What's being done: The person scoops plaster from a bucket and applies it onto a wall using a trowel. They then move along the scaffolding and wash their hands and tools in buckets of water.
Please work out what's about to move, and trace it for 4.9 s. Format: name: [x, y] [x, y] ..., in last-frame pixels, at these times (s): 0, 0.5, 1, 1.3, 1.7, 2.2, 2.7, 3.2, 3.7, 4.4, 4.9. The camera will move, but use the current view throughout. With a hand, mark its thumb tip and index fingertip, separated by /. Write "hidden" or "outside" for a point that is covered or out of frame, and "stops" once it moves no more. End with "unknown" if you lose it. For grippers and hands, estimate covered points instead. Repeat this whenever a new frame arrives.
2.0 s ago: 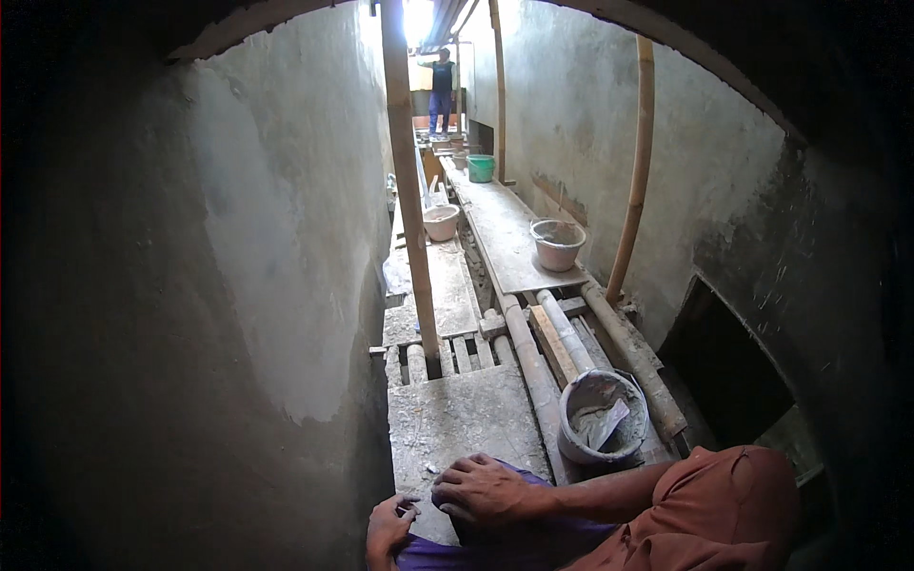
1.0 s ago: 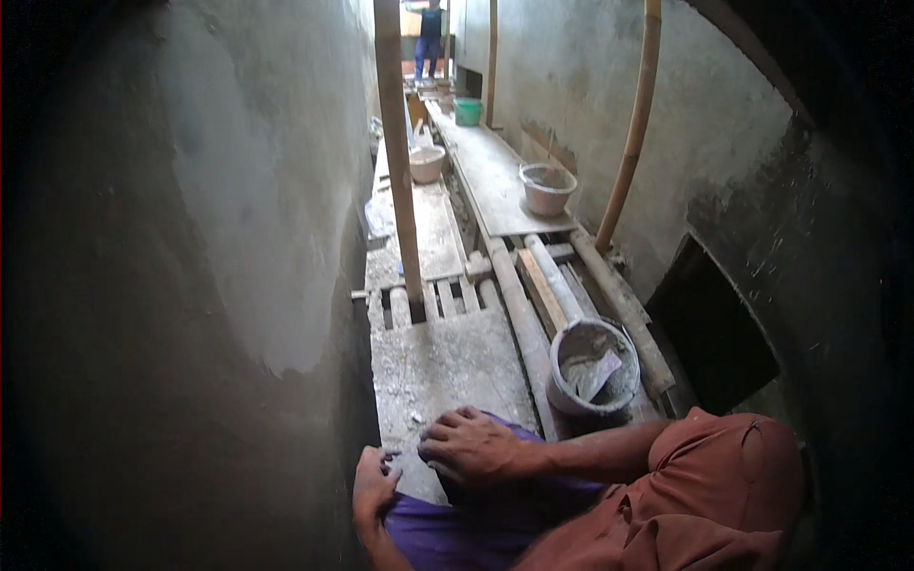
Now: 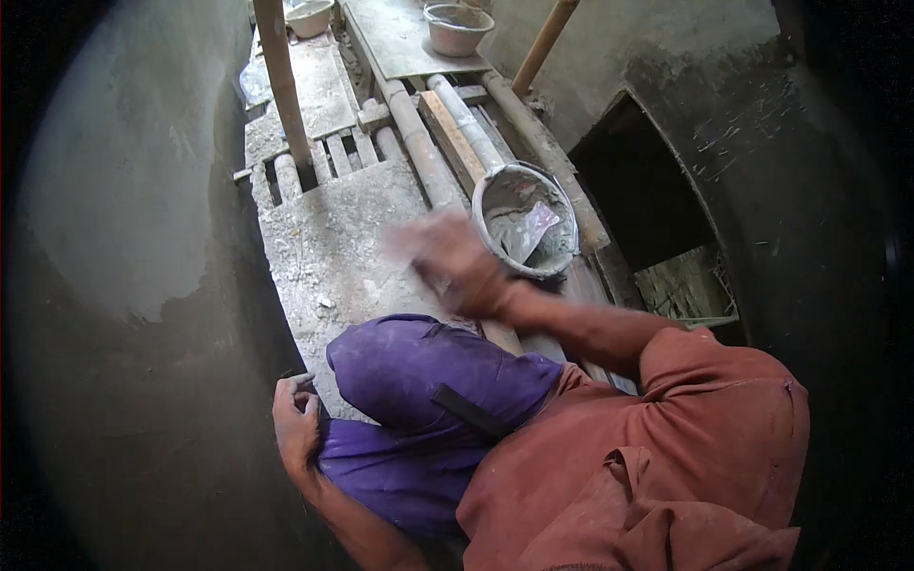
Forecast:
pink plaster-covered scraper: [531, 231] [533, 226] [540, 215] [550, 227] [557, 230] [550, 221] [543, 222] [540, 215] [609, 245] [545, 266] [479, 245]
left hand: [313, 402]/[311, 380] [344, 385]/[338, 373] [351, 383]/[341, 377] [348, 405]/[338, 398] [345, 394]/[337, 391] [362, 394]/[348, 384] [379, 361]/[372, 355] [396, 248]/[394, 251] [474, 160]/[476, 173] [583, 226]/[578, 252] [511, 197]/[513, 220]
right hand: [428, 266]/[406, 243] [547, 206]/[562, 211] [576, 206]/[588, 201] [588, 207]/[608, 207] [597, 215]/[612, 217] [593, 202]/[602, 203] [572, 203]/[580, 208] [569, 190]/[572, 188] [642, 195]/[637, 196] [607, 259]/[604, 265] [589, 172]/[596, 180]

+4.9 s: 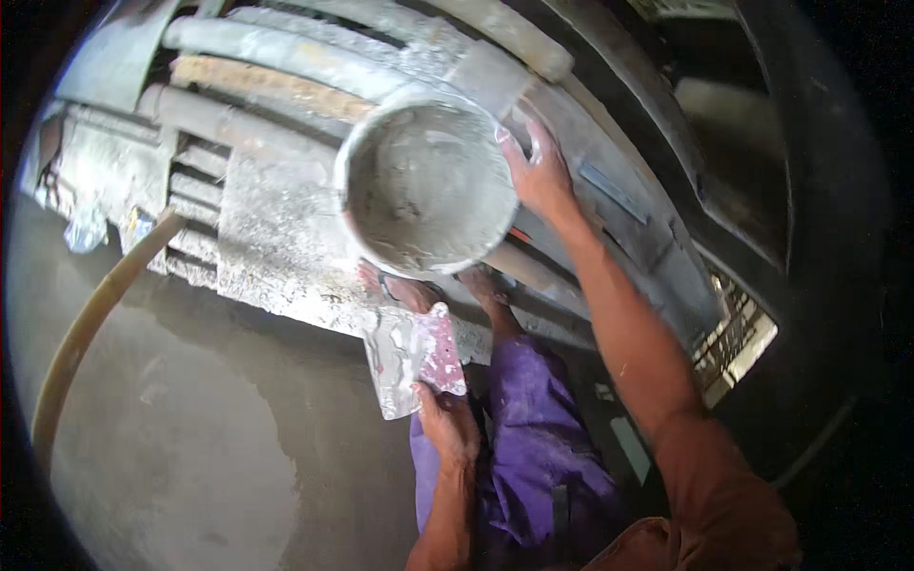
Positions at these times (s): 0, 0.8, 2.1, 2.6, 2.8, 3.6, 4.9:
grey bucket of plaster: [428, 186] [431, 259] [253, 337] [163, 248] [143, 230] [67, 220] [62, 247]
pink plaster-covered scraper: [414, 357] [307, 405] [154, 402] [70, 327] [50, 291] hidden hidden
left hand: [416, 384]/[430, 359] [310, 454]/[334, 389] [157, 438]/[163, 411] [71, 368]/[78, 349] [46, 328]/[56, 311] unknown
right hand: [503, 139]/[522, 115] [400, 432]/[402, 416] [293, 130]/[291, 80] [286, 123]/[276, 73] [281, 118]/[272, 71] unknown

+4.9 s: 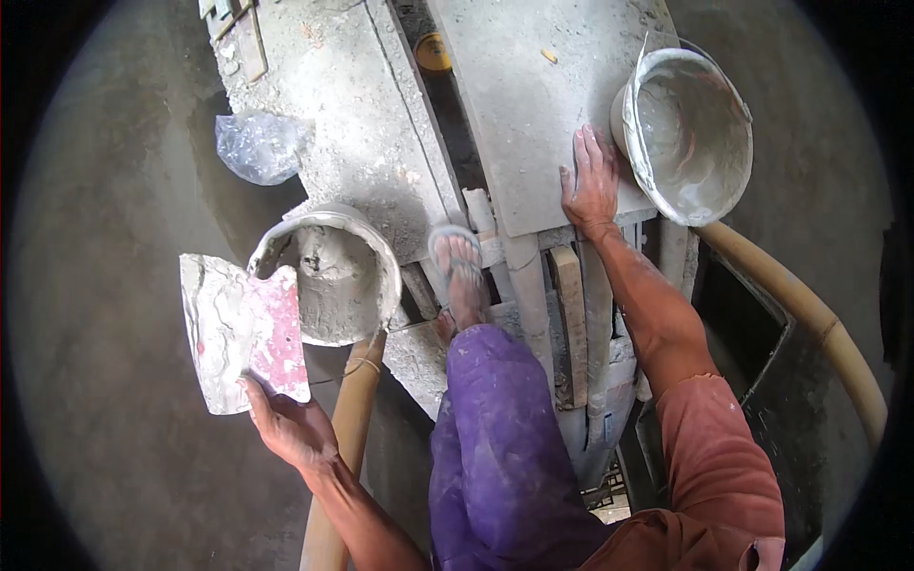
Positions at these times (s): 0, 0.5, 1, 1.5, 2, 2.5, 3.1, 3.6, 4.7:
grey bucket of plaster: [327, 276] [304, 276] [247, 211] [218, 201] [187, 155] [189, 102] [169, 50] outside outside
pink plaster-covered scraper: [246, 334] [159, 320] [119, 200] [87, 180] hidden hidden hidden hidden hidden
left hand: [241, 388]/[242, 358] [148, 381]/[161, 341] [95, 244]/[116, 222] [61, 212]/[86, 201] unknown
right hand: [565, 169]/[580, 132] [581, 168]/[597, 122] [552, 118]/[566, 79] [543, 103]/[558, 70] [545, 84]/[568, 51] [499, 17]/outside outside unknown

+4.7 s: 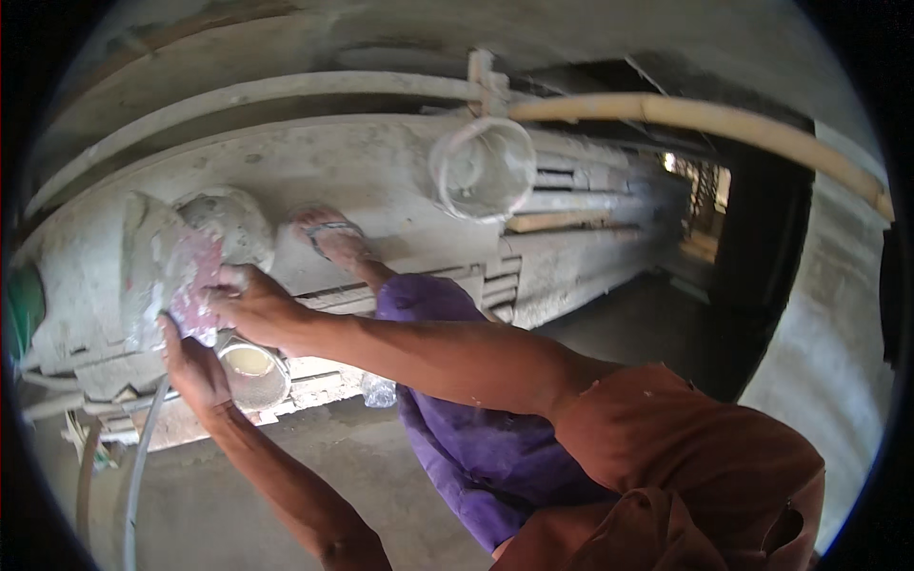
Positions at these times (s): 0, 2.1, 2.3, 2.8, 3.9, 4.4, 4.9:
grey bucket of plaster: [226, 231] [224, 218] [224, 218] [224, 218] [190, 275] [151, 270] [118, 287]
pink plaster-covered scraper: [174, 274] [278, 371] [227, 439] [186, 495] [256, 503] [243, 496] [174, 532]
pale pink bucket with wire handle: [484, 170] [488, 188] [394, 193] [319, 191] [286, 194] stops
left hand: [159, 322]/[172, 295] [264, 423]/[260, 392] [228, 475]/[226, 448] [204, 521]/[196, 501] [269, 519]/[264, 509] [260, 519]/[259, 510] [200, 563]/[199, 551]
right hand: [199, 303]/[200, 302] [553, 190]/[541, 192] [456, 201]/[452, 201] [340, 242]/[343, 231] [136, 355]/[138, 353] [103, 337]/[107, 337] [49, 342]/[61, 338]

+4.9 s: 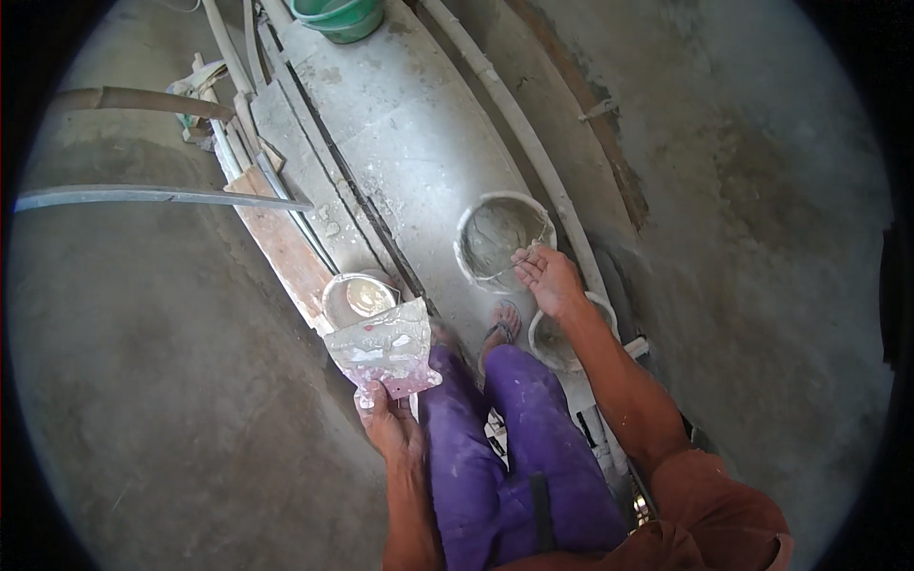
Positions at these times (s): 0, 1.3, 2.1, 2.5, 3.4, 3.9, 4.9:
grey bucket of plaster: [506, 243] [394, 49] stops
pink plaster-covered scraper: [384, 353] [346, 190] [368, 147] [347, 135] [378, 103] [403, 105] [374, 36]
pale pink bucket with wire handle: [568, 333] [551, 277] [576, 206] [477, 30] [392, 40] stops
left hand: [376, 386]/[367, 376] [318, 180]/[316, 189] [350, 129]/[343, 137] [325, 120]/[319, 131] [349, 94]/[344, 103] [371, 103]/[370, 108] [318, 184]/[327, 192]
right hand: [536, 244]/[528, 247] [525, 215]/[533, 208] [594, 195]/[596, 193] [528, 7]/[517, 18] [431, 54]/[430, 67] [417, 84]/[417, 85] [359, 4]/[368, 4]

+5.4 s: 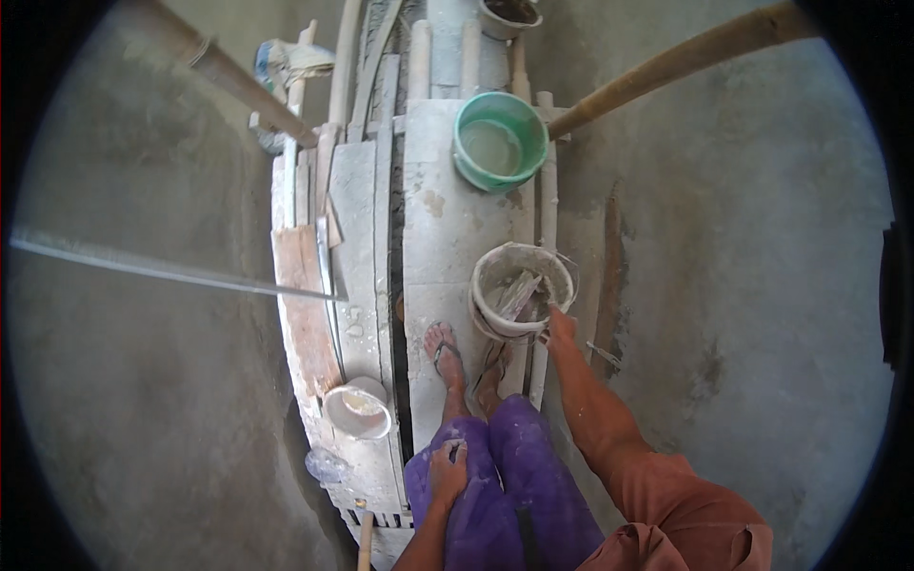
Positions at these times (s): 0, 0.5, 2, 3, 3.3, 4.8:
grey bucket of plaster: [503, 317] [503, 317] [463, 272] [409, 400] [410, 468] [343, 459]
pink plaster-covered scraper: [521, 295] [521, 347] [366, 483] [463, 552] [475, 543] [450, 502]
pale pink bucket with wire handle: [521, 290] [521, 342] [376, 475] [472, 545] [483, 538] [458, 498]
left hand: [462, 450]/[457, 445] [462, 399]/[453, 388] [383, 510]/[388, 501] [484, 556]/[482, 548] [491, 548]/[492, 539] [466, 507]/[468, 497]
right hand: [550, 311]/[561, 316] [553, 361]/[559, 349] [464, 318]/[467, 314] [415, 458]/[414, 451] [406, 520]/[406, 513] [331, 472]/[334, 469]

